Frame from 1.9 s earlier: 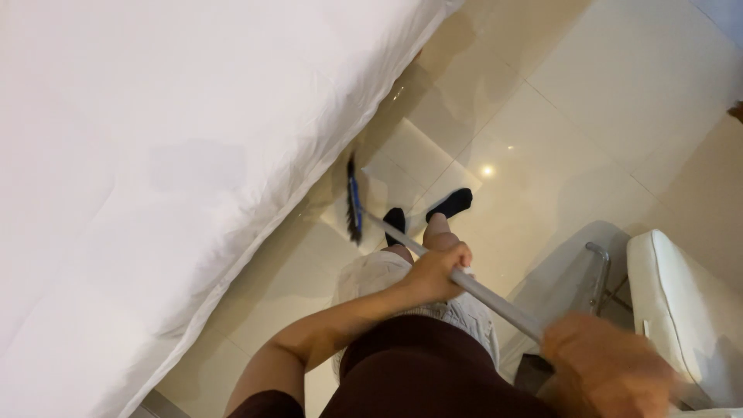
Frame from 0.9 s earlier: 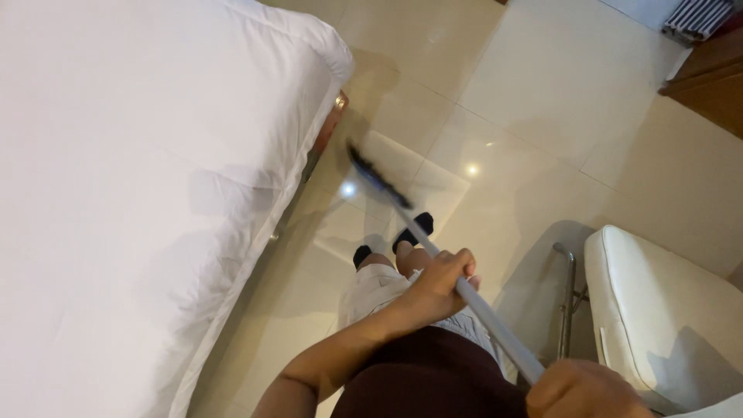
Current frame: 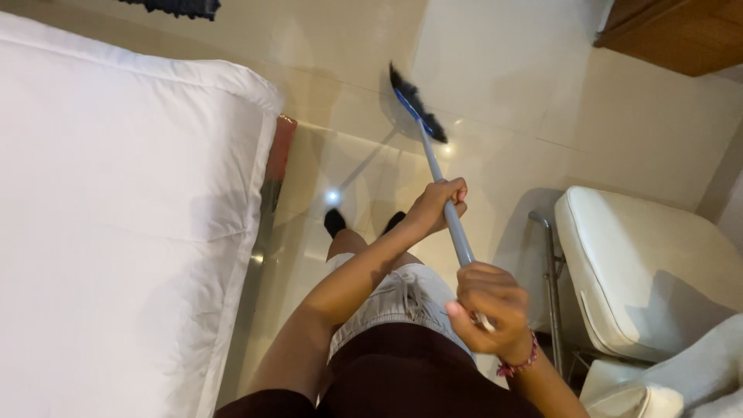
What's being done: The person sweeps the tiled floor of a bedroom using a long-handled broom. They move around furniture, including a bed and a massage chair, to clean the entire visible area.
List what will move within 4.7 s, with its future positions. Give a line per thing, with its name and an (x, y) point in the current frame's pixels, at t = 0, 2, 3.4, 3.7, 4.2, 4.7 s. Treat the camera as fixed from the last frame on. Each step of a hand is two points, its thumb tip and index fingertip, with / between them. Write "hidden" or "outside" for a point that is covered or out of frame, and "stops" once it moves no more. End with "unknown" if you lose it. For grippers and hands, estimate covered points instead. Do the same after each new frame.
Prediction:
long-handled broom with blue head: (438, 174) outside outside outside outside (426, 35)
left hand: (460, 206)/(457, 203) (321, 42)/(325, 38) outside outside (379, 88)/(387, 76) (379, 94)/(393, 83)
right hand: (448, 300)/(471, 320) outside outside outside (334, 9)/(310, 40) outside

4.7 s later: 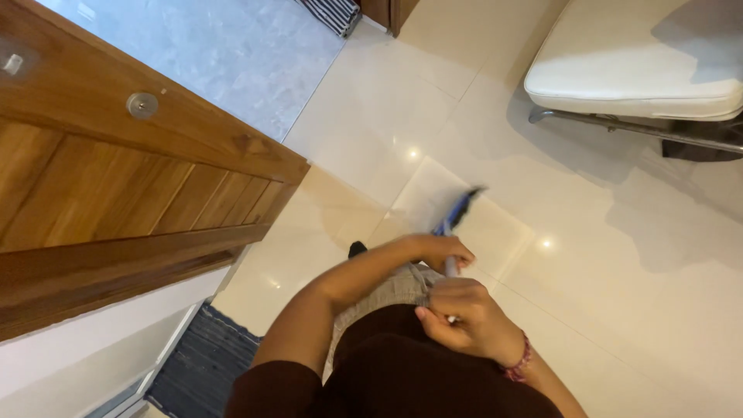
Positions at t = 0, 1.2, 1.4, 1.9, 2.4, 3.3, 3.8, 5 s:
long-handled broom with blue head: (449, 246) (459, 171) (360, 106) (439, 75) (341, 55) outside outside outside
left hand: (448, 274)/(449, 264) (454, 202)/(456, 190) (368, 161)/(372, 150) (461, 159)/(455, 149) (359, 121)/(357, 113) (479, 30)/(471, 20) outside outside
right hand: (419, 313)/(454, 328) (422, 178)/(455, 192) (372, 146)/(401, 161) (434, 113)/(455, 124) (332, 71)/(349, 79) outside outside outside

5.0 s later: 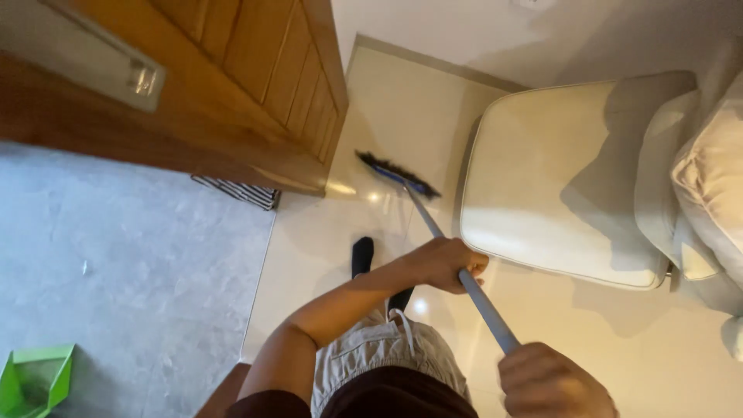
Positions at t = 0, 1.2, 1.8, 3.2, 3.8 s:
long-handled broom with blue head: (439, 235) (465, 183) (366, 302) (238, 401) outside
left hand: (475, 282)/(467, 271) (475, 225)/(476, 220) (392, 315)/(383, 309) (318, 381)/(308, 380) (260, 396)/(249, 402)
right hand: outside/(525, 413) (449, 289)/(471, 309) outside/(418, 415) outside outside

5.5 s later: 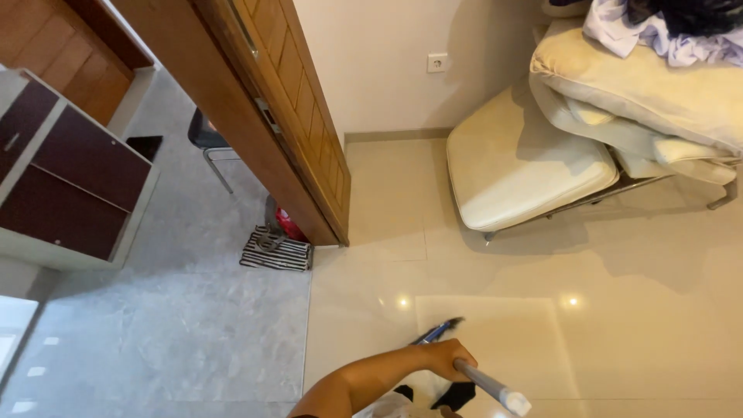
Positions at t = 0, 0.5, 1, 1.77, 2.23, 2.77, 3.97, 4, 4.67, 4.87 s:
long-handled broom with blue head: (460, 363) (485, 357) (636, 325) outside outside outside outside outside outside outside
left hand: (466, 378)/(463, 375) (522, 367)/(514, 370) (648, 341)/(639, 337) outside outside outside outside outside outside outside

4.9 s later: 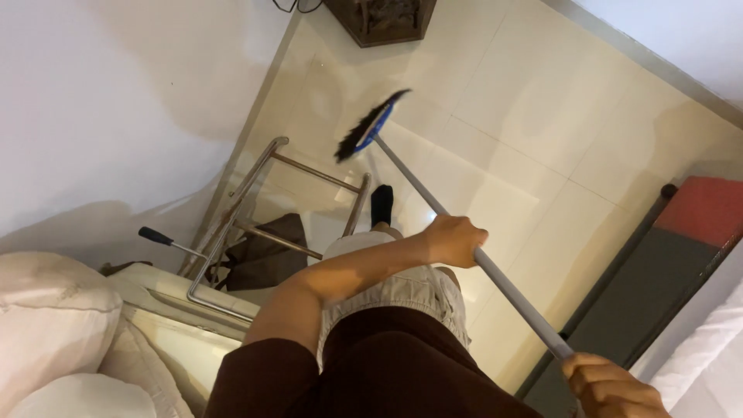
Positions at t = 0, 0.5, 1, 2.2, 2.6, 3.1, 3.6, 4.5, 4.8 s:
long-handled broom with blue head: (442, 214) (368, 166) (454, 220) (513, 273) (495, 262) (575, 303) (375, 130) (534, 131) (521, 165)
left hand: (474, 255)/(466, 251) (385, 198)/(385, 197) (467, 266)/(472, 255) (519, 296)/(515, 286) (472, 274)/(485, 277) (581, 350)/(570, 344) (369, 165)/(378, 153) (508, 192)/(513, 185) (492, 213)/(502, 204)
right hand: (602, 412)/outside (434, 262)/(440, 284) (540, 405)/outside outside (556, 398)/outside outside (456, 215)/(476, 229) (674, 282)/(663, 295) (622, 267)/(609, 281)

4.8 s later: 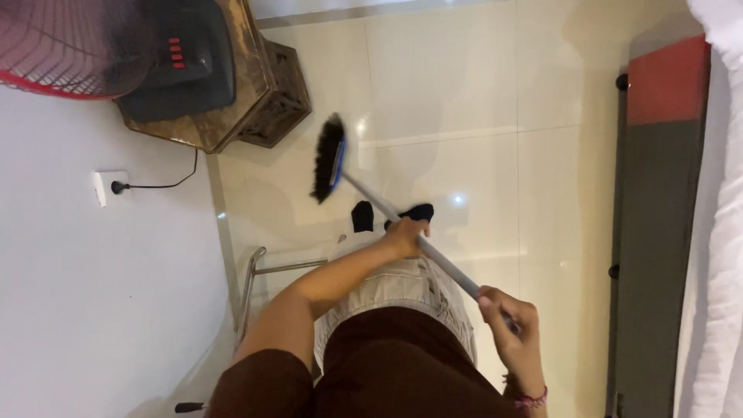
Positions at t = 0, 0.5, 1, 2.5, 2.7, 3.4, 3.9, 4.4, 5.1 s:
long-handled broom with blue head: (396, 219) (456, 233) (510, 235) (539, 123) (513, 75) (648, 217) (697, 150) (628, 256) outside
left hand: (421, 248)/(424, 236) (484, 293)/(487, 269) (506, 278)/(509, 273) (490, 200)/(496, 195) (451, 158)/(484, 159) (581, 265)/(572, 257) (566, 208)/(586, 202) (528, 273)/(544, 270) (679, 98)/(690, 101)
right hand: (480, 303)/(477, 320) outside (627, 376)/(611, 385) (499, 174)/(504, 203) (585, 185)/(602, 238) (698, 262)/(698, 294) outside (698, 337)/(683, 364) outside

